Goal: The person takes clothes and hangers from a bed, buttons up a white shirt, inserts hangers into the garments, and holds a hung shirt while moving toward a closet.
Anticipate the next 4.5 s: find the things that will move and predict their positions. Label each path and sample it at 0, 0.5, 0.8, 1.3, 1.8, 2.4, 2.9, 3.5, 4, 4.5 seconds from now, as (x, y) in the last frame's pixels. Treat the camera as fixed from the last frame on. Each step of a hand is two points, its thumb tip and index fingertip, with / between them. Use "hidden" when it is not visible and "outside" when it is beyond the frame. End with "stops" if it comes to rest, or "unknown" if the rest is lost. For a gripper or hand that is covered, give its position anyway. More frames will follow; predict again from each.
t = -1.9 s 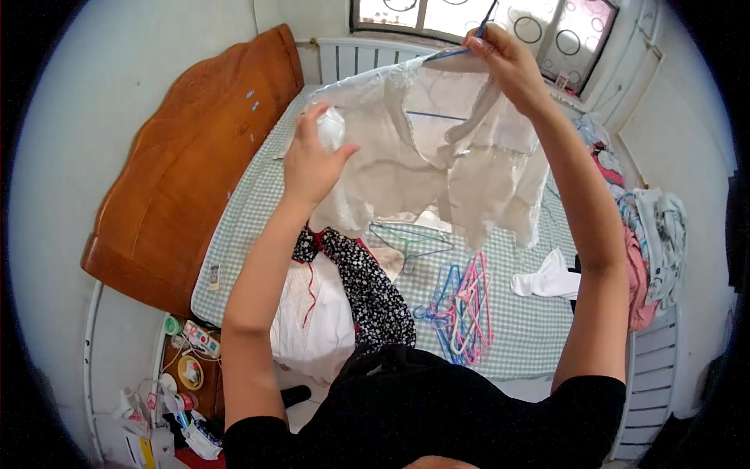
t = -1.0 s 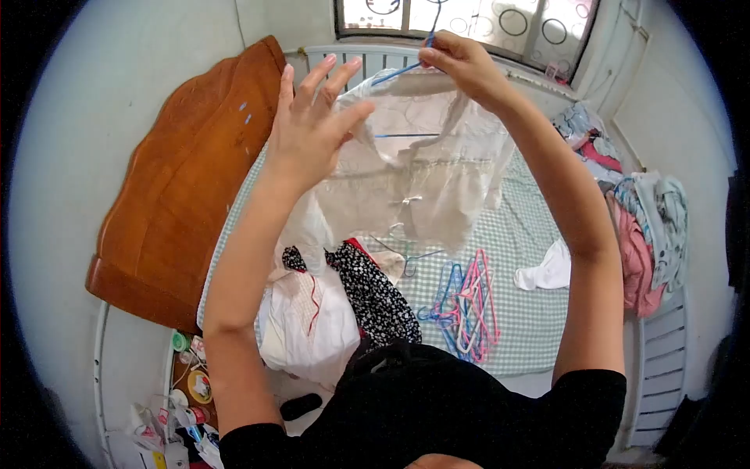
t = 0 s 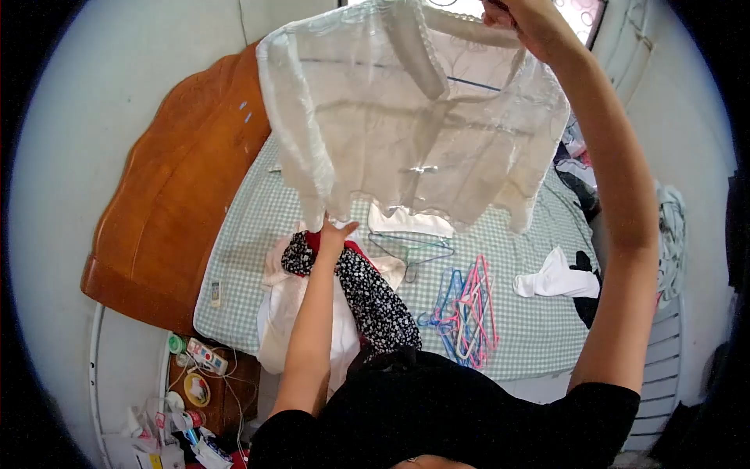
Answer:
sheer white shirt: (410, 129) (446, 146) (458, 149) (443, 148) (463, 152) (472, 158) (457, 163) (470, 143) (470, 156) (464, 183)
blue hanger: (463, 64) (508, 55) (507, 59) (506, 72) (515, 86) (504, 86) (501, 74) (494, 63) (518, 79) (534, 99)
left hand: (353, 219)/(328, 204) (343, 224)/(337, 218) (354, 244)/(353, 240) (302, 235)/(318, 207) (284, 211)/(285, 200) (348, 228)/(355, 230) (371, 249)/(384, 216) (384, 196)/(342, 166) (349, 176)/(342, 164) (355, 194)/(350, 189)
right hand: outside (519, 6)/(516, 13) (516, 12)/(513, 22) (521, 20)/(520, 33) (531, 38)/(529, 47) (518, 42)/(514, 42) (502, 29)/(502, 38) (504, 20)/(499, 24) (526, 42)/(526, 46) (530, 79)/(525, 81)

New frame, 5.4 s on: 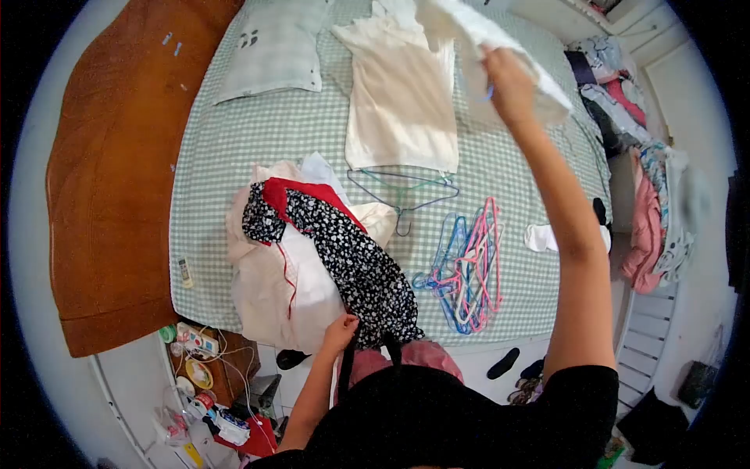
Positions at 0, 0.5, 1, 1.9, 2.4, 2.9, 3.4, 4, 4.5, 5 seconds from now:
sheer white shirt: (492, 59) (402, 124) (400, 140) hidden hidden hidden hidden hidden hidden hidden
blue hanger: (489, 88) (409, 178) (407, 203) hidden hidden hidden hidden hidden hidden hidden
white strappy dress: (401, 100) (394, 74) (391, 64) hidden outside outside outside outside outside outside
purple wire hanger: (402, 191) (402, 191) (400, 212) hidden hidden hidden hidden hidden hidden hidden
green wire hanger: (404, 183) (404, 183) (389, 204) hidden hidden hidden hidden hidden hidden hidden
left hand: (356, 321)/(355, 319) (364, 312)/(362, 309) (372, 316)/(371, 313) (360, 376)/(345, 365) unknown
right hand: (485, 68)/(483, 52) (409, 191)/(405, 186) (411, 215)/(409, 208) unknown

